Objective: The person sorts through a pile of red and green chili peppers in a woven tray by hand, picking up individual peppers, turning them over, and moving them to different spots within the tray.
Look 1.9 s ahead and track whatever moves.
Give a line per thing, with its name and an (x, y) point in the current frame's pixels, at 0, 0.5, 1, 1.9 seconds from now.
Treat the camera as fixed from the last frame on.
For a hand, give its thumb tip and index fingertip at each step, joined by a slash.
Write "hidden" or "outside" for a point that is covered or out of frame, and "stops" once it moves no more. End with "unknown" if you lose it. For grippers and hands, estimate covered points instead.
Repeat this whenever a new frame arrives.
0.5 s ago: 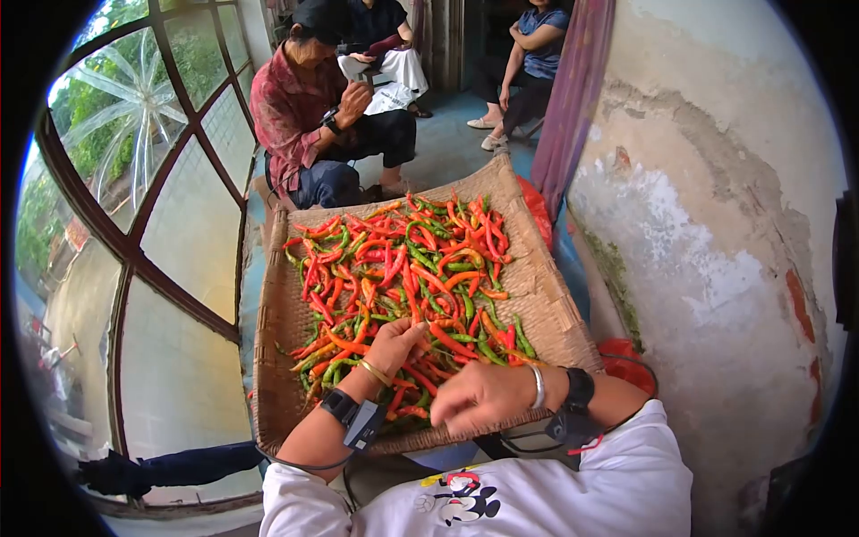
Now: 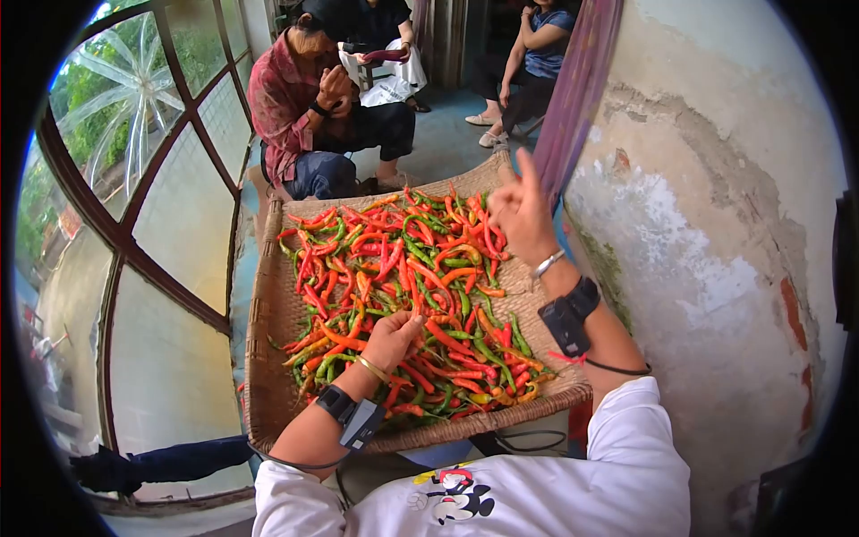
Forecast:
red-orange chili pepper: (417, 303) (406, 302) (406, 306) (396, 299)
left hand: (420, 314)/(422, 330) (412, 312)/(418, 319) (415, 311)/(420, 316) (404, 302)/(414, 311)
right hand: (491, 198)/(521, 156) (427, 340)/(422, 323) (434, 341)/(439, 331) (432, 350)/(443, 352)

